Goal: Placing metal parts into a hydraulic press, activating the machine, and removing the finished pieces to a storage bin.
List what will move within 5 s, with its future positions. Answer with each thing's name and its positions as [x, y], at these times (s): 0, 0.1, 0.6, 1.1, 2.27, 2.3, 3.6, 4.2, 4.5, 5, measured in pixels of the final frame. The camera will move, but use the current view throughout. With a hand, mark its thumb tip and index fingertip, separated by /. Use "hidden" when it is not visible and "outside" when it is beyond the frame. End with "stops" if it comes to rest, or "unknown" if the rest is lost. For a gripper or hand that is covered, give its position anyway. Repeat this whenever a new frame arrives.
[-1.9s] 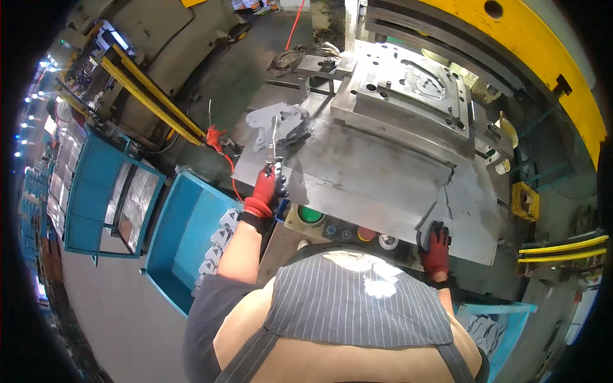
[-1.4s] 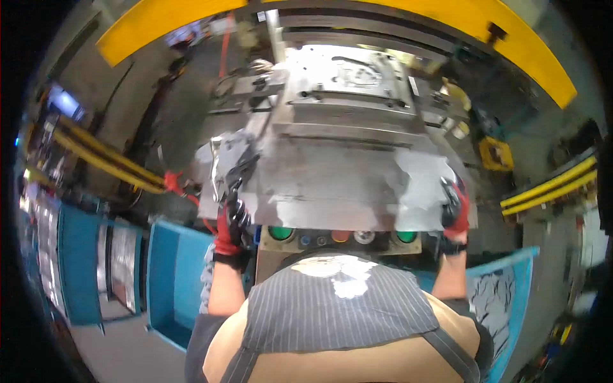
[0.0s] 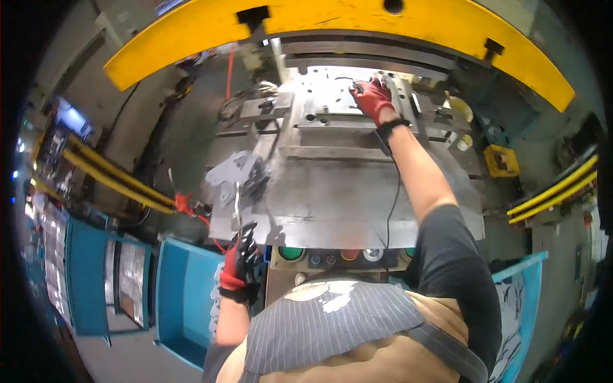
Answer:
long metal locking pliers: [238, 220] [237, 218] [198, 222] [206, 191] hidden hidden [203, 280] [268, 186] [343, 110] [341, 94]
flat grey metal plate: [352, 95] [356, 94] [356, 94] [356, 94] [356, 94] [356, 94] [356, 94] [356, 94] [356, 94] [363, 74]
flat grey metal plate: hidden hidden hidden hidden hidden hidden [430, 188] [434, 176] [471, 197] [437, 229]
left hand: [246, 235]/[253, 226] [244, 234]/[254, 228] [207, 235]/[214, 222] [222, 199]/[221, 193] [283, 247]/[280, 244] [283, 248]/[279, 243] [208, 271]/[211, 267] [276, 203]/[278, 194] [344, 120]/[341, 124] [347, 105]/[346, 109]
right hand: [352, 90]/[357, 83] [323, 117]/[320, 103] [250, 193]/[244, 180] [250, 205]/[241, 184] [421, 248]/[421, 246] [420, 248]/[420, 246] [427, 167]/[439, 159] [433, 167]/[435, 167] [476, 213]/[481, 204] [454, 240]/[453, 232]

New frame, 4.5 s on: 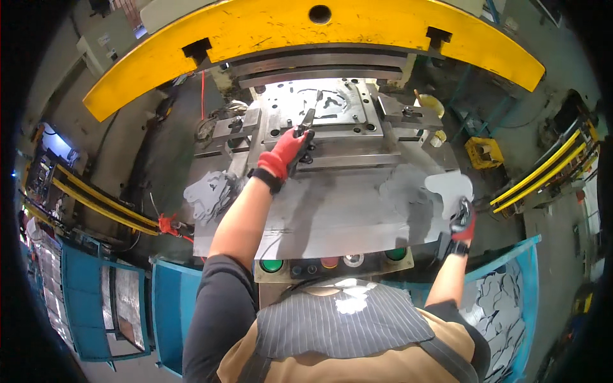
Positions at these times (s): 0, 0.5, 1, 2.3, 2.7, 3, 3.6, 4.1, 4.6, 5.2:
long metal locking pliers: [307, 122] [300, 106] [268, 243] [245, 254] [231, 242] [195, 286] hidden hidden [230, 279] [180, 290]
flat grey metal plate: [321, 103] [323, 84] [278, 205] [269, 214] stops
flat grey metal plate: [449, 192] [418, 228] [421, 213] [323, 104] stops
left hand: [308, 131]/[307, 135] [306, 116]/[307, 120] [276, 261]/[273, 249] [256, 267]/[260, 269] [248, 259]/[248, 250] [209, 280]/[210, 277] [261, 275]/[261, 268] [261, 274]/[262, 265] [239, 267]/[246, 272] [191, 285]/[194, 282]
right hand: [456, 208]/[461, 198] [436, 238]/[435, 229] [443, 215]/[436, 213] [329, 108]/[342, 91] [335, 98]/[341, 90] [439, 197]/[438, 190] [398, 255]/[402, 248] [397, 252]/[399, 246] [432, 247]/[432, 249] [404, 187]/[418, 161]

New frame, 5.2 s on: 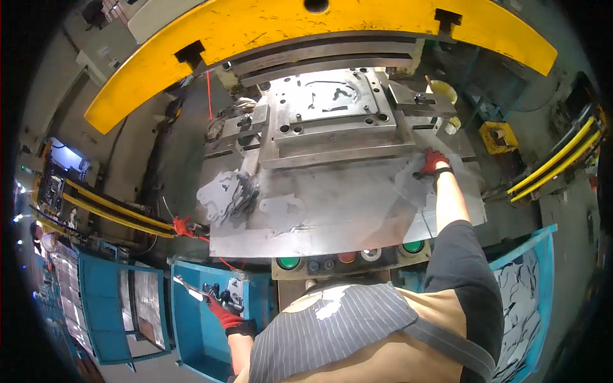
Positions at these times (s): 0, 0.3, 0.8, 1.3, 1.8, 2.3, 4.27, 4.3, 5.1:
long metal locking pliers: [197, 294] [200, 272] [306, 117] [306, 106] [272, 246] [264, 247] [231, 280] [231, 287] hidden
flat grey metal plate: [329, 96] [329, 96] [329, 96] [329, 78] [282, 209] stops
flat grey metal plate: [420, 176] [431, 173] [398, 201] [394, 206] [388, 208] [393, 187] [329, 96] stops
left hand: [207, 288]/[211, 284] [219, 276]/[219, 272] [311, 124]/[314, 130] [310, 118]/[314, 121] [281, 262]/[285, 259] [272, 262]/[281, 250] [254, 288]/[248, 284] [253, 289]/[247, 285] [279, 263]/[278, 258]
right hand: [418, 176]/[431, 148] [431, 161]/[436, 152] [409, 201]/[407, 193] [411, 206]/[412, 191] [412, 222]/[410, 205] [420, 188]/[416, 183] [379, 112]/[381, 94] [394, 122]/[395, 104] [419, 242]/[417, 237]

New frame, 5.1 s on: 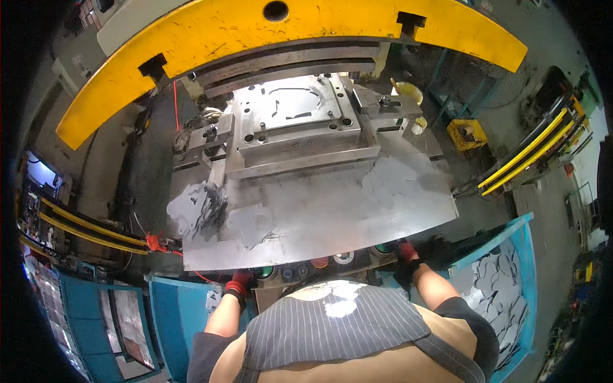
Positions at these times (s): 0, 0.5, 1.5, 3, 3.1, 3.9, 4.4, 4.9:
long metal locking pliers: hidden hidden [180, 310] [238, 252] [243, 256] [236, 264] [222, 287] [200, 288]
flat grey metal plate: [295, 103] [295, 103] [295, 103] [247, 200] [253, 219] [250, 224] stops
flat grey metal plate: hidden hidden [383, 181] [394, 199] [398, 193] [302, 107] [292, 102] [296, 103]
left hand: [254, 272]/[253, 268] [252, 278]/[251, 271] [197, 305]/[195, 302] [250, 273]/[254, 271] [253, 276]/[255, 271] [248, 277]/[254, 281] [237, 295]/[242, 289] [227, 297]/[217, 289]
right hand: [392, 242]/[390, 237] [391, 241]/[389, 237] [388, 178]/[396, 150] [414, 206]/[415, 194] [421, 200]/[421, 192] [336, 105]/[332, 102] [307, 88]/[312, 79] [365, 110]/[362, 102]

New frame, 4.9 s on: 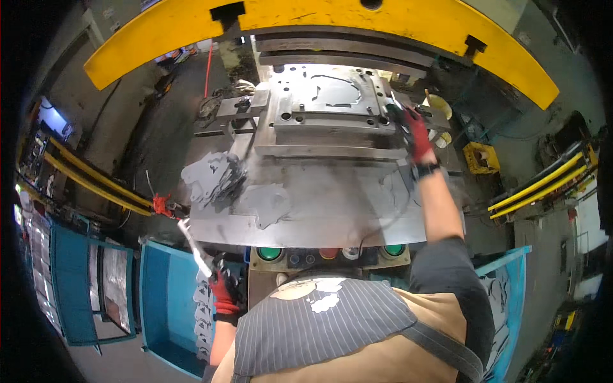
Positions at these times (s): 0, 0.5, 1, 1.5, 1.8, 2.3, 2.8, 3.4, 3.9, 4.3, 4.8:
long metal locking pliers: [201, 259] hidden hidden hidden hidden [188, 286] [189, 274] [194, 291] [206, 276] [202, 295] [201, 295]
thin-handled oil brush: hidden hidden hidden hidden [446, 157] [446, 157] [448, 154] [450, 150] [457, 144] [446, 136] [447, 138]
left hand: [228, 274]/[219, 264] [258, 261]/[258, 258] [254, 260]/[257, 252] [260, 251]/[261, 249] [237, 259]/[243, 258] [191, 278]/[197, 281] [200, 270]/[200, 266] [201, 288]/[204, 287] [218, 273]/[216, 269] [214, 292]/[210, 288] [212, 291]/[209, 287]
right hand: [402, 114]/[399, 105] [401, 257]/[401, 249] [396, 249]/[397, 243] [396, 251]/[397, 243] [412, 253]/[417, 245] [405, 193]/[402, 161] [421, 163]/[430, 153] [445, 164]/[450, 165] [465, 152]/[465, 150] [453, 146]/[453, 145] [451, 141]/[454, 136]

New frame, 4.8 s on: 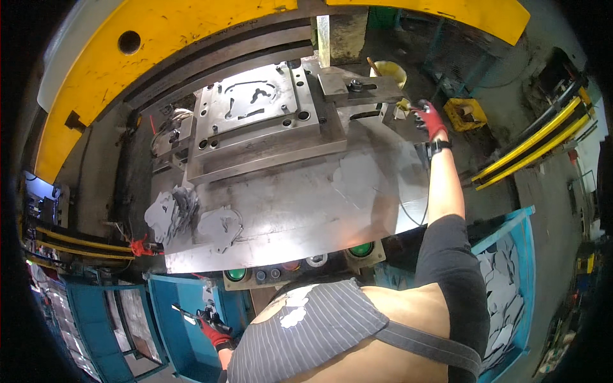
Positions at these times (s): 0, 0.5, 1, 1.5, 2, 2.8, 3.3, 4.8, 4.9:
long metal locking pliers: [193, 318] [158, 291] [165, 269] [184, 257] [197, 220] [217, 112] [203, 262] [203, 284] [203, 280]
flat grey metal plate: [249, 100] [249, 100] [249, 100] [249, 100] [249, 100] [245, 81] [199, 218] [217, 230] [217, 230]
flat grey metal plate: [358, 178] [360, 180] [303, 211] [298, 224] [336, 205] [326, 212] [327, 212] [250, 96] [248, 96]
left hand: [201, 313]/[200, 309] [173, 286]/[173, 282] [190, 275]/[191, 272] [203, 267]/[197, 262] [210, 238]/[211, 225] [220, 122]/[227, 126] [212, 279]/[217, 278] [214, 296]/[214, 297] [216, 293]/[217, 294]
right hand: [414, 110]/[418, 103] [352, 176]/[371, 155] [293, 246]/[300, 207] [314, 251]/[296, 239] [354, 209]/[348, 206] [345, 215]/[342, 207] [345, 221]/[343, 212] [265, 97]/[274, 80] [259, 100]/[268, 77]

